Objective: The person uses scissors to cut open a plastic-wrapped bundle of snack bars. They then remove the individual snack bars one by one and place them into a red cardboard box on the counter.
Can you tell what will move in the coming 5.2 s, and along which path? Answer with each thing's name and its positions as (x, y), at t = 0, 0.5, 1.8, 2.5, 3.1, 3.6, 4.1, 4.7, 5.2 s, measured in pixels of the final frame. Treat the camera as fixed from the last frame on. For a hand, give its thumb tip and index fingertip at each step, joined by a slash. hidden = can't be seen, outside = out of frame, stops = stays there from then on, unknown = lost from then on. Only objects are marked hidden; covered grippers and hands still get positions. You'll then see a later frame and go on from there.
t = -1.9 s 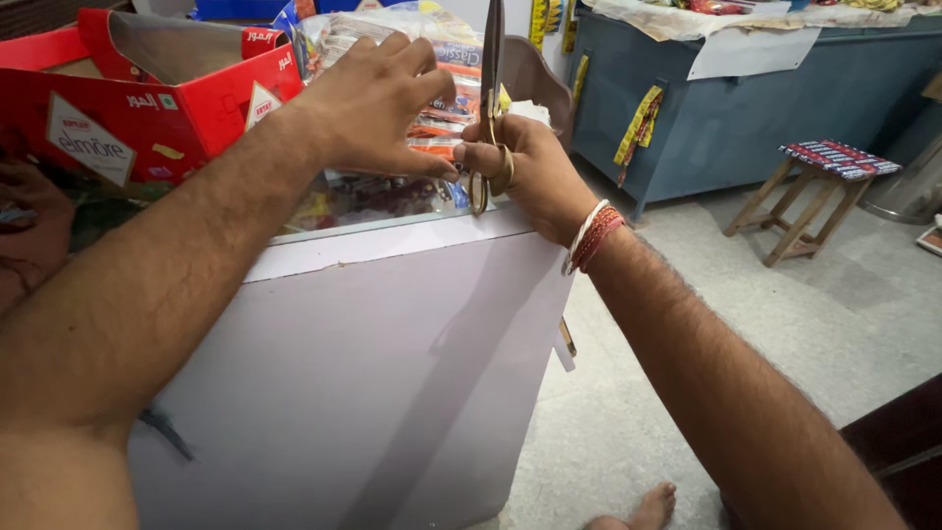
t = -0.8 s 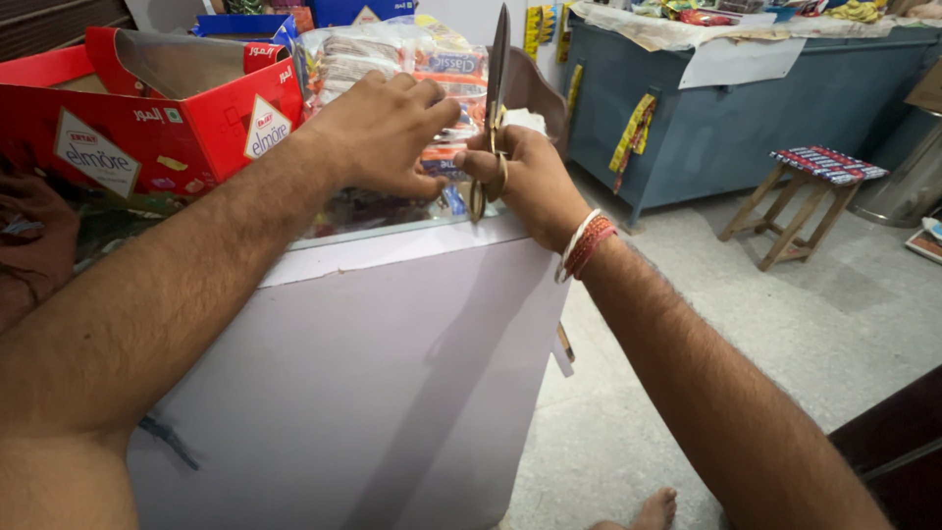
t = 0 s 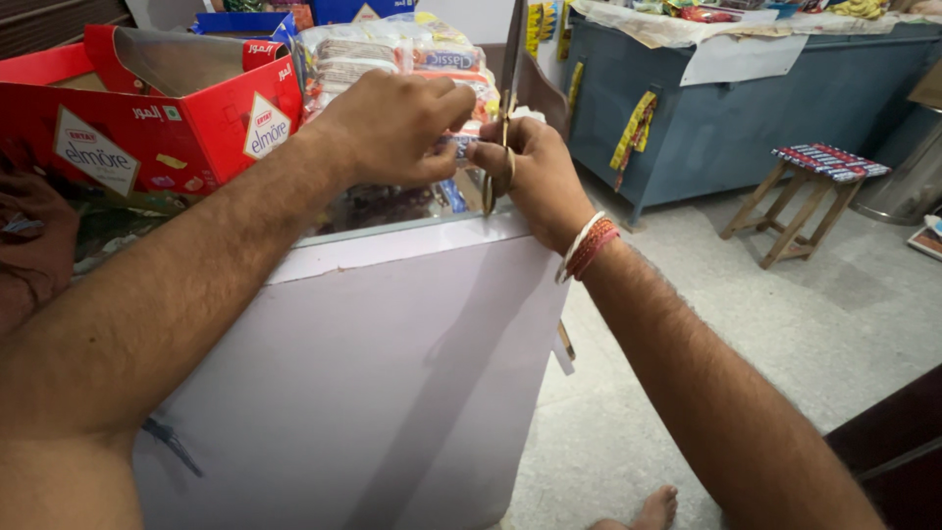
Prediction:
brass-handled scissors: (505, 103) (520, 92) (519, 105) (527, 107) (576, 102) (635, 176) (640, 230) (628, 286) (623, 302)
plastic-wrapped bundle of orange snack packs: (409, 91) (406, 87) (409, 117) (407, 126) (410, 135) (412, 145) (401, 190) (385, 213) (393, 215)
orange Classic Creme snack pack: hidden hidden hidden hidden (469, 174) (463, 198) (435, 248) (420, 263) (428, 263)
left hand: (453, 152)/(443, 120) (464, 127)/(448, 111) (483, 132)/(457, 113) (465, 146)/(453, 136) (474, 140)/(464, 143) (493, 186)/(496, 175) (493, 234)/(486, 227) (421, 291)/(433, 319) (462, 291)/(470, 302)
right hand: (474, 149)/(481, 140) (483, 137)/(492, 127) (486, 147)/(497, 141) (498, 144)/(507, 135) (592, 171)/(601, 135) (678, 208)/(690, 180) (692, 263)/(703, 233) (675, 352)/(679, 321) (676, 371)/(666, 337)

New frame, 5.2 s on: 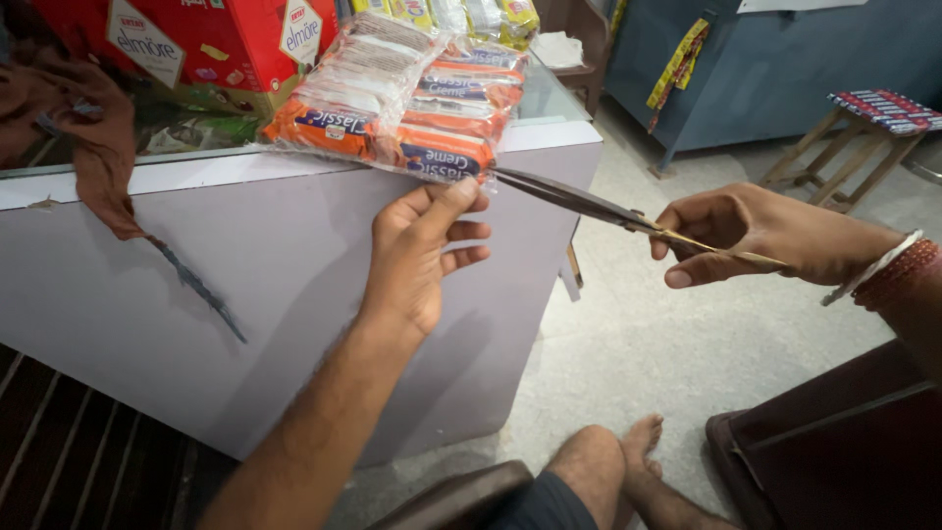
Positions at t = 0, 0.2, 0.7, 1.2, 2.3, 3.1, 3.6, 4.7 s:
brass-handled scissors: (630, 221) (636, 229) (603, 241) (509, 228) (472, 227) (460, 214) (442, 221) (392, 216)
plastic-wrapped bundle of orange snack packs: (405, 103) (403, 101) (390, 108) (386, 108) (384, 115) (388, 111) (376, 118) (362, 116)
orange Classic Creme snack pack: (437, 156) (437, 156) (420, 166) (419, 169) (422, 176) (425, 175) (417, 181) (407, 179)
left hand: (468, 186)/(476, 200) (465, 193)/(468, 208) (445, 199)/(444, 220) (435, 218)/(435, 238) (386, 193)/(392, 210) (381, 200)/(382, 214) (368, 205)/(369, 221) (350, 229)/(343, 250)
right hand: (671, 287)/(668, 259) (676, 290)/(673, 270) (651, 292)/(642, 279) (555, 277)/(546, 274) (517, 272)/(514, 276) (500, 264)/(499, 262) (481, 265)/(484, 268) (427, 254)/(455, 260)

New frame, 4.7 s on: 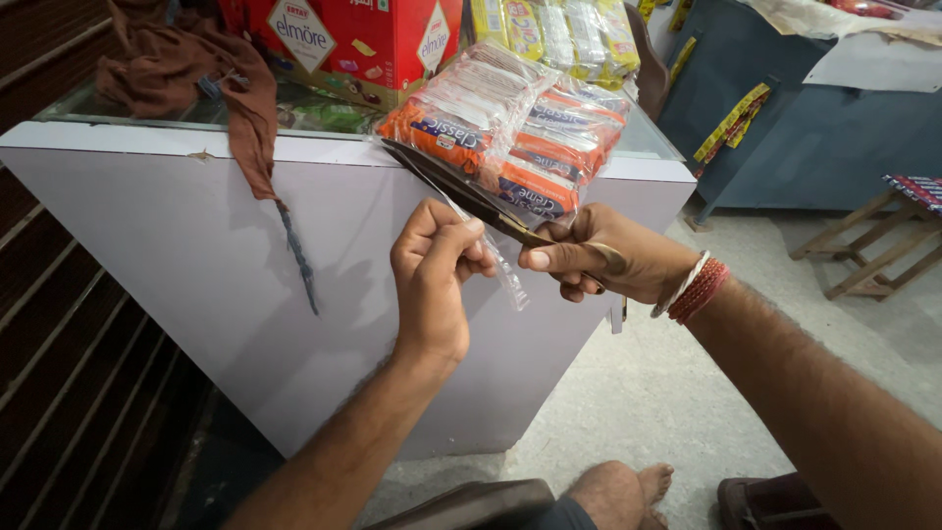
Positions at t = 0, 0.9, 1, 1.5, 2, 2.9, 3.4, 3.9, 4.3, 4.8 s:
brass-handled scissors: (500, 219) (718, 209) (730, 189) (707, 143) (754, 155) hidden hidden hidden hidden hidden
plastic-wrapped bundle of orange snack packs: (508, 127) (515, 116) (514, 111) (519, 125) (491, 80) (496, 114) (498, 113) (502, 116) (506, 120) (512, 120)
orange Classic Creme snack pack: (533, 188) (520, 184) (515, 179) (529, 193) (493, 148) (475, 187) (478, 188) (493, 191) (500, 190) (501, 186)
left hand: (470, 224)/(460, 242) (467, 86)/(449, 89) (472, 62)/(447, 64) (449, 71)/(427, 76) (412, 31)/(386, 39) (428, 50)/(404, 66) (421, 53)/(404, 64) (427, 53)/(401, 69) (421, 60)/(407, 71) (434, 55)/(412, 69)
right hand: (529, 260)/(548, 271) (706, 289)/(745, 232) (711, 260)/(751, 209) (694, 189)/(734, 154) (732, 190)/(775, 166) (633, 197)/(644, 168) (618, 177)/(606, 182) (585, 183)/(575, 182) stops

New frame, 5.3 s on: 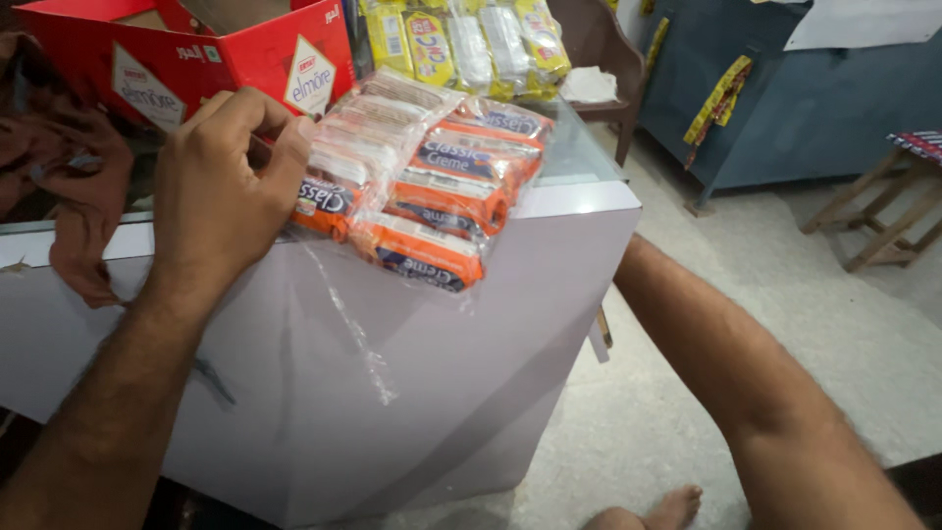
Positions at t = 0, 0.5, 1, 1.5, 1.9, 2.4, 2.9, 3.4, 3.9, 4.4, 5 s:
plastic-wrapped bundle of orange snack packs: (412, 174) (402, 170) (393, 169) (373, 177) (395, 169) (409, 157) (410, 165) (410, 171) (407, 160) (415, 160) (417, 160)
orange Classic Creme snack pack: (421, 255) (418, 247) (417, 238) (427, 227) (438, 224) (463, 225) (471, 231) (463, 232) (458, 219) (471, 206) (475, 204)
left hand: (300, 125)/(278, 139) (291, 133)/(274, 144) (289, 129)/(269, 138) (331, 159)/(289, 147) (378, 224)/(367, 139) (458, 177)/(464, 127) (449, 154)/(450, 125) (435, 180)/(449, 135) (442, 160)/(447, 130) (444, 198)/(442, 168) (442, 165)/(426, 157)
right hand: (515, 206)/(510, 202) (696, 99)/(694, 100) (418, 223)/(419, 134) (409, 195)/(420, 139) (422, 180)/(439, 135) (455, 143)/(470, 115) (459, 153)/(469, 121) (457, 214)/(455, 129) (463, 239)/(461, 157) (472, 175)/(492, 153) (472, 174)/(497, 129)

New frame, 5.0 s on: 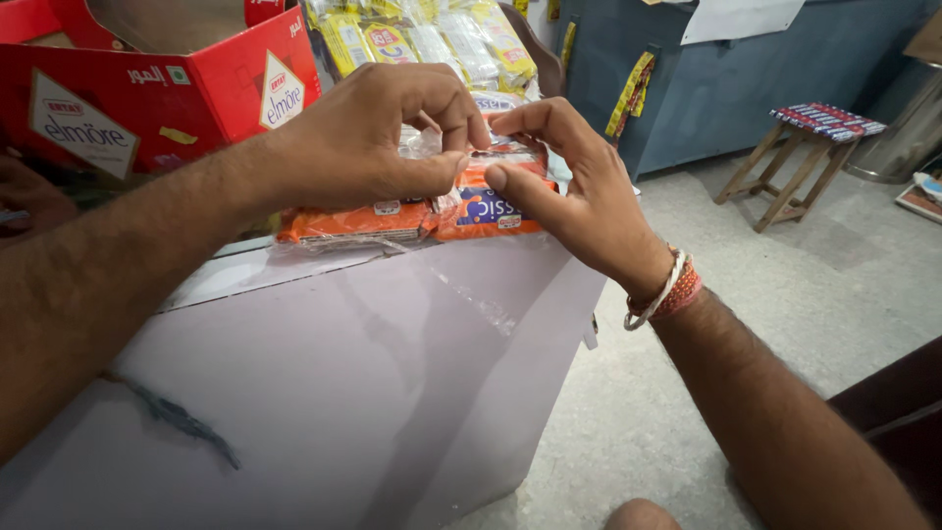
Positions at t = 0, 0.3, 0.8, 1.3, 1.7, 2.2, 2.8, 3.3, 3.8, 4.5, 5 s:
orange Classic Creme snack pack: (493, 208) (486, 202) (479, 204) (476, 206) (484, 205) (488, 204) (483, 212) (479, 209) (482, 205) (472, 213) (481, 209)
left hand: (455, 171)/(437, 164) (459, 138)/(442, 138) (458, 120)/(435, 110) (447, 145)/(427, 140) (457, 126)/(431, 126) (459, 129)/(436, 129) (465, 149)/(446, 142) (469, 152)/(444, 145) stops
right hand: (490, 176)/(505, 130) (492, 184)/(508, 131) (485, 200)/(509, 132) (484, 206)/(517, 137) (482, 240)/(482, 174) (477, 248)/(464, 169) (479, 246)/(483, 177) (503, 236)/(496, 174) (500, 227)/(499, 163) (483, 238)/(474, 180) (492, 236)/(487, 164)

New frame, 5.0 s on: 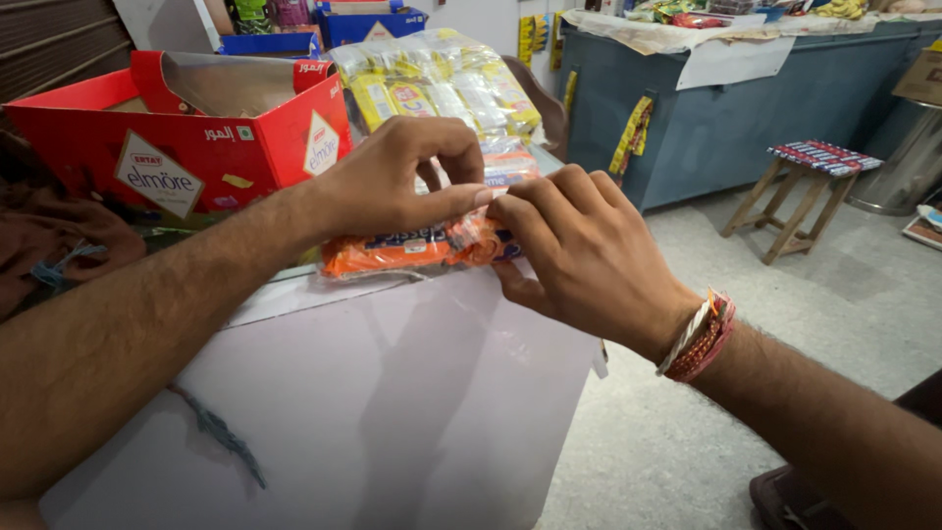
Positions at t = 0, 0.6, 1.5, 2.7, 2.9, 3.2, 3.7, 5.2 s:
plastic-wrapped bundle of orange snack packs: (449, 206) (453, 207) (443, 208) (444, 210) (445, 209) (445, 208) (444, 206) (428, 209)
orange Classic Creme snack pack: (493, 241) (516, 236) (498, 237) (498, 241) (499, 240) (502, 238) (506, 239) (579, 152)
left hand: (484, 199)/(464, 188) (471, 210)/(477, 201) (451, 180)/(461, 179) (470, 179)/(465, 183) (469, 177)/(464, 182) (467, 179)/(464, 183) (466, 177)/(458, 182) (466, 200)/(457, 194)
right hand: (503, 265)/(498, 204) (516, 264)/(512, 211) (460, 280)/(473, 270) (430, 320)/(419, 307) (431, 319)/(428, 292) (433, 316)/(435, 246) (490, 270)/(496, 216) (592, 131)/(583, 105)

